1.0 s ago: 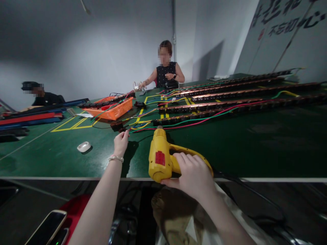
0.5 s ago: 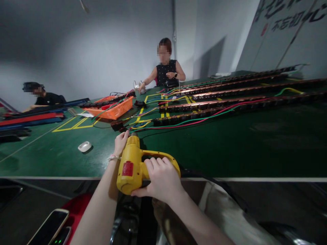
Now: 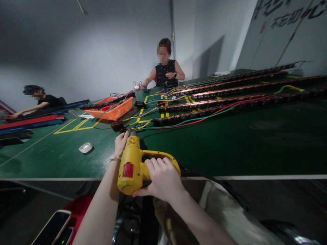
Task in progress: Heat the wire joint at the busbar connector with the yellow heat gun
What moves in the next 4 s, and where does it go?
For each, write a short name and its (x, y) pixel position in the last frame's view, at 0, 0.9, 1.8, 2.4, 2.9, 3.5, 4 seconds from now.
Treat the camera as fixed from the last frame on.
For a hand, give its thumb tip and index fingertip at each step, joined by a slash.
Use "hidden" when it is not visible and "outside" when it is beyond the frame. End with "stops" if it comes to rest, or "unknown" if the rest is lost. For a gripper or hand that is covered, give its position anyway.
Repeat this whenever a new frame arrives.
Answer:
yellow heat gun: (132, 167) (149, 161) (170, 157) (146, 166) (135, 169) (149, 163) (177, 156)
left hand: (129, 132)/(128, 139) (129, 133)/(130, 140) (133, 137)/(132, 135) (129, 133)/(132, 138) (130, 134)/(131, 140) (129, 133)/(130, 140) (127, 133)/(127, 142)
right hand: (129, 198)/(148, 168) (152, 188)/(163, 159) (172, 179)/(183, 156) (145, 196)/(160, 166) (135, 201)/(151, 168) (153, 192)/(163, 161) (182, 179)/(189, 154)

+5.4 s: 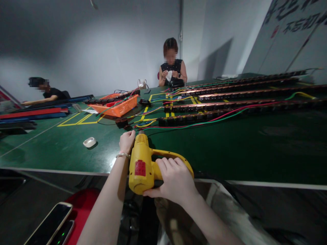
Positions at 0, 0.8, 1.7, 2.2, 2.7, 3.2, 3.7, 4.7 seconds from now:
yellow heat gun: (143, 165) (150, 169) (153, 160) (173, 157) (186, 152) (179, 149) (146, 164) (172, 159)
left hand: (135, 131)/(135, 139) (134, 132)/(134, 140) (134, 131)/(133, 139) (133, 132)/(133, 140) (134, 131)/(134, 140) (133, 130)/(133, 138) (134, 130)/(134, 139) (145, 129)/(145, 125)
right hand: (141, 197)/(157, 166) (158, 200)/(165, 165) (158, 186)/(168, 159) (180, 180)/(186, 155) (193, 171)/(197, 150) (173, 173)/(179, 138) (139, 197)/(147, 150) (168, 190)/(169, 148)

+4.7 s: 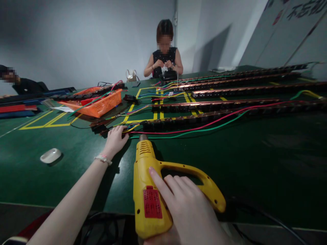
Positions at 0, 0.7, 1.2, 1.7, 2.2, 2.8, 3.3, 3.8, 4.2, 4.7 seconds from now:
yellow heat gun: (151, 189) (152, 188) (139, 179) (123, 185) (98, 194) (124, 185) (143, 176) (119, 185) (100, 190) (100, 189)
bundle of colored busbar wires: (134, 131) (129, 138) (123, 140) (121, 137) (125, 137) (120, 136) (123, 138) (121, 137) (129, 135) (131, 135)
left hand: (127, 134)/(127, 129) (124, 142)/(124, 136) (113, 139)/(111, 137) (105, 138)/(109, 143) (105, 137)/(107, 143) (105, 138)/(109, 142) (104, 139)/(110, 142) (104, 138)/(109, 143) (105, 139)/(111, 140) (104, 141)/(111, 141)
right hand: outside/(150, 170) outside/(150, 171) (131, 224)/(142, 163) (112, 234)/(126, 168) outside/(103, 174) (116, 241)/(126, 168) (137, 217)/(147, 160) (100, 236)/(127, 167) (75, 244)/(107, 172) outside/(107, 171)

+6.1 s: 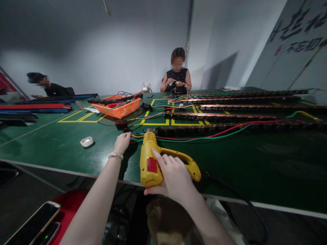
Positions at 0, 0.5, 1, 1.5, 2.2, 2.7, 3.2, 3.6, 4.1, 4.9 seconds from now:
yellow heat gun: (151, 161) (138, 168) (138, 169) (154, 161) (160, 159) (144, 165) (128, 167) (130, 166) (145, 165) (158, 158)
bundle of colored busbar wires: (139, 136) (147, 134) (145, 135) (140, 136) (142, 136) (139, 136) (144, 135) (145, 135) (146, 134) (142, 136)
right hand: (142, 192)/(154, 150) (128, 208)/(141, 156) (129, 211)/(139, 157) (147, 196)/(156, 151) (155, 185)/(164, 149) (133, 201)/(148, 155) (115, 206)/(132, 156) (119, 207)/(134, 156) (138, 205)/(147, 154) (151, 190)/(161, 147)

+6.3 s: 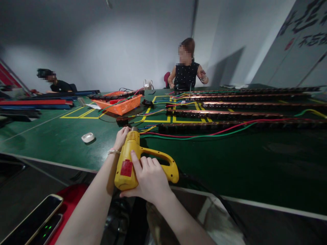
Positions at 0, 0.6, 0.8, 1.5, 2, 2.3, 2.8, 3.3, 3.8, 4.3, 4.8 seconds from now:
yellow heat gun: (129, 162) (135, 163) (139, 162) (141, 161) (144, 160) (148, 160) (156, 156) (160, 155) (142, 161) (129, 162) (138, 162)
bundle of colored busbar wires: (147, 131) (147, 131) (147, 131) (147, 131) (145, 131) (143, 131) (140, 132) (142, 133) (140, 132) (146, 131) (146, 131)
right hand: (117, 198)/(133, 151) (126, 201)/(138, 151) (130, 199)/(142, 151) (132, 197)/(143, 150) (138, 196)/(146, 149) (143, 194)/(149, 149) (151, 186)/(158, 146) (154, 182)/(164, 145) (130, 194)/(147, 150) (115, 199)/(133, 151) (128, 198)/(141, 151)

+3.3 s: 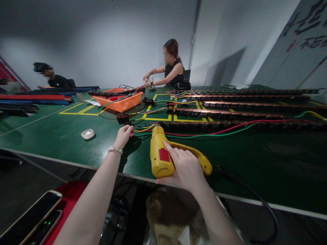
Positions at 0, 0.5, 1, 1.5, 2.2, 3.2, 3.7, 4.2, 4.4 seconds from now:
yellow heat gun: (162, 152) (144, 158) (130, 160) (139, 160) (159, 152) (132, 160) (134, 162) (146, 158) (153, 155)
bundle of colored busbar wires: (143, 131) (140, 129) (147, 129) (147, 128) (143, 131) (149, 129) (149, 129) (139, 129) (140, 130)
right hand: (155, 179)/(165, 143) (132, 191)/(149, 148) (116, 196)/(134, 149) (130, 196)/(142, 148) (152, 180)/(163, 143) (120, 194)/(137, 149) (121, 199)/(137, 151) (136, 192)/(149, 147) (144, 184)/(157, 144)

